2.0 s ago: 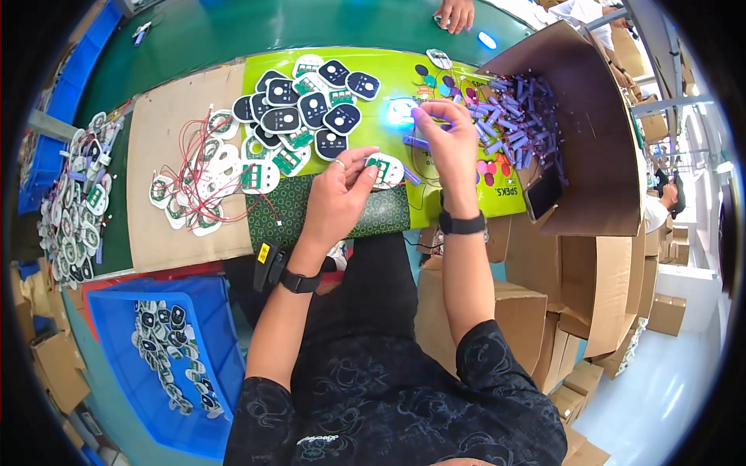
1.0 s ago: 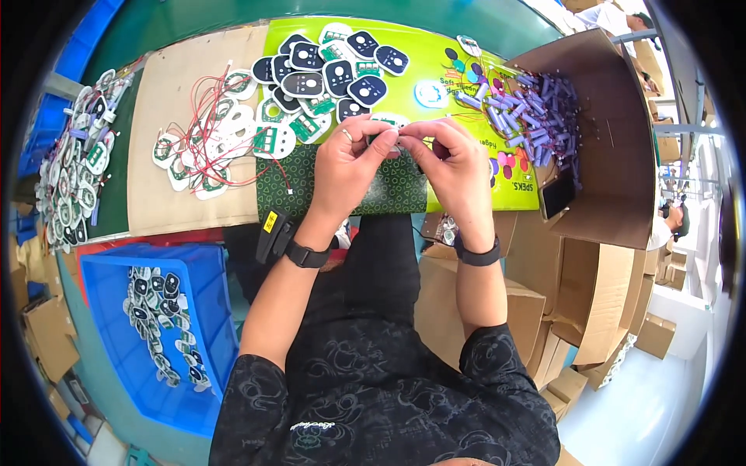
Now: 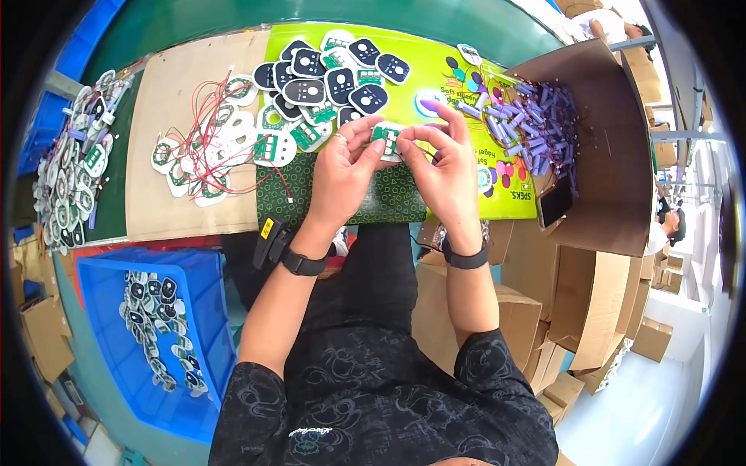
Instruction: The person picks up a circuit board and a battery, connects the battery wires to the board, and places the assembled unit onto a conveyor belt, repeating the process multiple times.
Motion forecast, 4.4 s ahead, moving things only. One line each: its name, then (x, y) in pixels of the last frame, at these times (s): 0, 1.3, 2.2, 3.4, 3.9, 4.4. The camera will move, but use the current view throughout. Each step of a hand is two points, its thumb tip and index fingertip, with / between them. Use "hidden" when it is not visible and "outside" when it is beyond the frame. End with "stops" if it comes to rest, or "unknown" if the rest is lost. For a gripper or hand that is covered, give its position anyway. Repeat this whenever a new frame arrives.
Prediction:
white and green circuit board with wired battery: (388, 141) (394, 150) hidden outside stops
right hand: (402, 144)/(406, 136) (453, 136)/(450, 123) (467, 156)/(465, 151) (453, 160)/(455, 155) (451, 158)/(453, 155) (449, 160)/(448, 156)

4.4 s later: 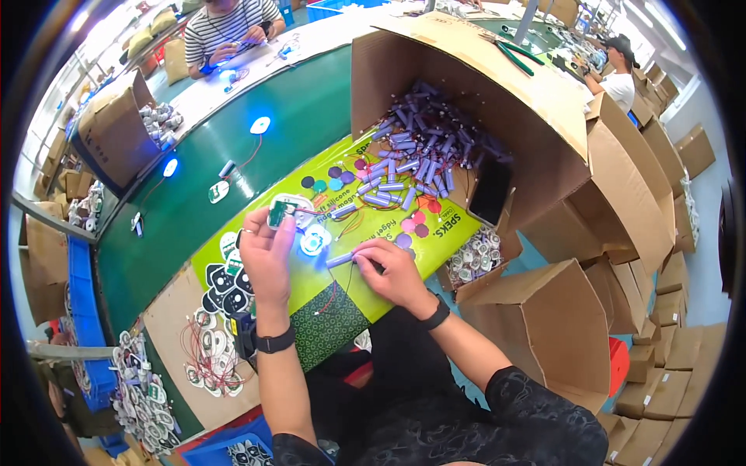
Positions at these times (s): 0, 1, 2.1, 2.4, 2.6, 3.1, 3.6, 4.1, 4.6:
white and green circuit board with wired battery: (289, 213) (284, 227) (284, 237) (269, 238) (271, 239) (277, 234) (280, 235) (334, 223) (334, 212)
white LED ring with red wires: (314, 240) (327, 236) hidden hidden (330, 255) (467, 341) hidden hidden hidden
left hand: (291, 214)/(279, 197) (273, 223)/(288, 199) (262, 220)/(292, 217) (252, 225)/(282, 219) (246, 225)/(278, 218) (254, 214)/(287, 206) (272, 219)/(292, 205) (322, 212)/(344, 201) (329, 200)/(350, 191)
right hand: (361, 260)/(360, 256) (306, 236)/(314, 219) (298, 212)/(291, 231) (286, 234)/(288, 252) (304, 245)/(307, 248) (542, 258)/(532, 260) (496, 266)/(509, 254) (267, 355)/(252, 346) (215, 400)/(206, 395)

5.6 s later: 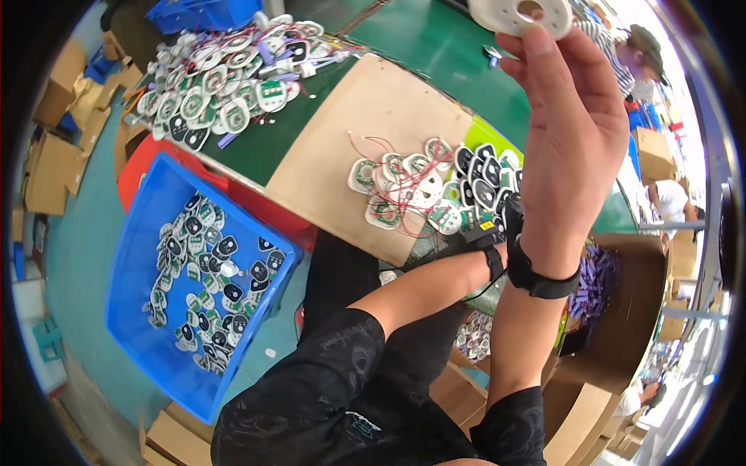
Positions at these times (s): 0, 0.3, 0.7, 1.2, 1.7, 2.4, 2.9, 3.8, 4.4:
white and green circuit board with wired battery: hidden hidden (556, 230) (555, 225) (557, 232) (565, 245) (560, 241) (570, 251) (569, 248)
white LED ring with red wires: (522, 12) (576, 225) (535, 299) (523, 283) (523, 283) hidden hidden hidden hidden
left hand: (572, 229)/(583, 232) (549, 212)/(558, 213) (551, 212)/(559, 220) (548, 206)/(555, 212) (541, 204)/(548, 209) (559, 234)/(557, 235) (551, 215)/(558, 220) (555, 238)/(559, 229) (553, 237)/(557, 228)
right hand: (547, 40)/(540, 18) (584, 243)/(588, 226) (538, 307)/(542, 303) (525, 281)/(536, 271) (537, 252)/(531, 251) (559, 251)/(556, 245) (565, 252)/(561, 248) stops

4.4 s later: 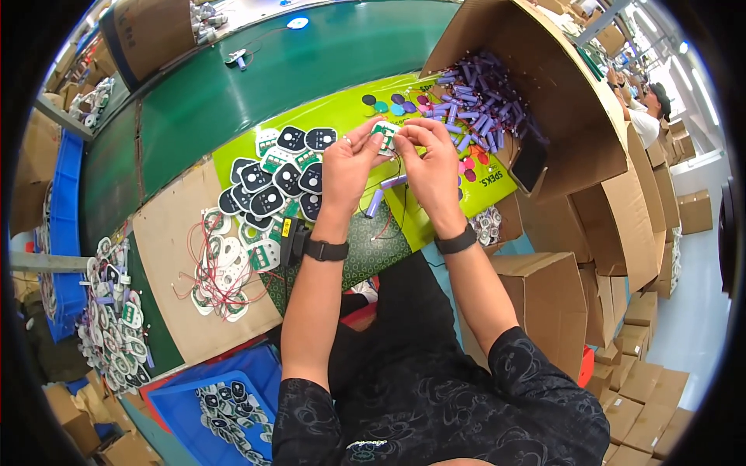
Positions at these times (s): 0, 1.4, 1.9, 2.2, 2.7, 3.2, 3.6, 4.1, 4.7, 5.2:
white and green circuit board with wired battery: (386, 137) (441, 134) (274, 43) (235, 31) (240, 88) stops
white LED ring with red wires: hidden (456, 184) (415, 83) (288, 52) (298, 46) stops
white and green circuit board with wired battery: hidden hidden (379, 115) (379, 115) (379, 115) (379, 63) (382, 18) (363, 101) (337, 113) (333, 117)
white LED ring with red wires: hidden (348, 82) (348, 82) (348, 82) (348, 82) (353, 111) (360, 153) (382, 206) (375, 206) (373, 210)
left hand: (379, 136)/(379, 120) (382, 132)/(374, 113) outside (205, 38)/(198, 35) (383, 101)/(362, 89) (395, 60)/(372, 60) (409, 25)/(376, 6) (379, 95)/(368, 90) (341, 105)/(349, 88) (317, 105)/(345, 88)
right hand: (400, 138)/(402, 134) (465, 161)/(464, 159) (462, 167)/(455, 165) (457, 172)/(456, 170) (455, 172)/(454, 170) (455, 170)/(453, 169) (455, 169)/(452, 170) (451, 168)/(449, 170) (413, 182)/(408, 178) (355, 163)/(368, 136)

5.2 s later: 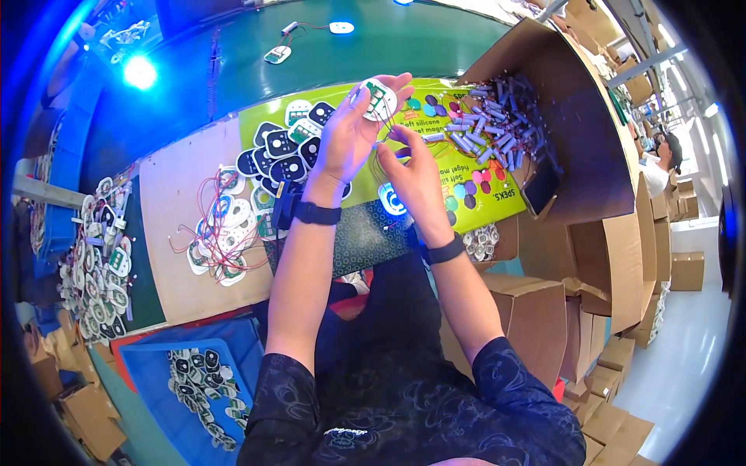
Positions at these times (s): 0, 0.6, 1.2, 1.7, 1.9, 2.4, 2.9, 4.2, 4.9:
white and green circuit board with wired battery: (378, 100) (376, 108) (383, 129) (383, 132) (382, 132) (376, 123) (366, 120) (362, 116) (404, 122)
left hand: (363, 86)/(392, 76) (380, 93)/(397, 88) (360, 97)/(400, 120) (358, 101)/(393, 125) (358, 102)/(389, 130) (348, 97)/(382, 116) (345, 90)/(378, 104) (342, 89)/(374, 101) (421, 115)/(421, 120)
right hand: (382, 151)/(399, 128) (401, 127)/(400, 131) (417, 111)/(401, 121) (412, 116)/(398, 125) (409, 117)/(395, 129) (402, 119)/(386, 134) (420, 154)/(426, 145) (510, 264)/(522, 257) (305, 265)/(290, 253)

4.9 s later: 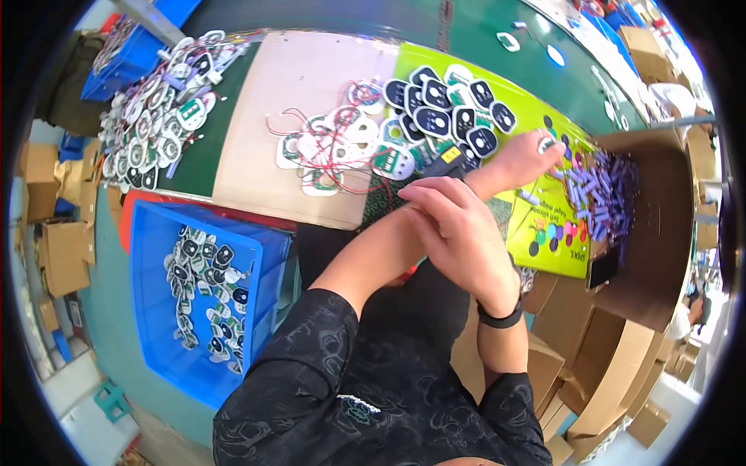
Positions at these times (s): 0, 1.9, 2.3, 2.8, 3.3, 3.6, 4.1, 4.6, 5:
white and green circuit board with wired battery: (545, 146) hidden (548, 140) (527, 128) (519, 129) (520, 130) (519, 130) (525, 133) (536, 149)
white LED ring with red wires: hidden outside (628, 1) (549, 231) (549, 234) (547, 235) (554, 241) (559, 247) hidden
left hand: (561, 148)/(554, 152) (545, 124)/(561, 120) (562, 144)/(555, 152) (546, 124)/(545, 134) (541, 118)/(538, 130) (541, 118)/(537, 130) (538, 117)/(535, 129) (542, 121)/(541, 130) (561, 145)/(554, 156)
right hand: (416, 218)/(410, 199) outside unknown

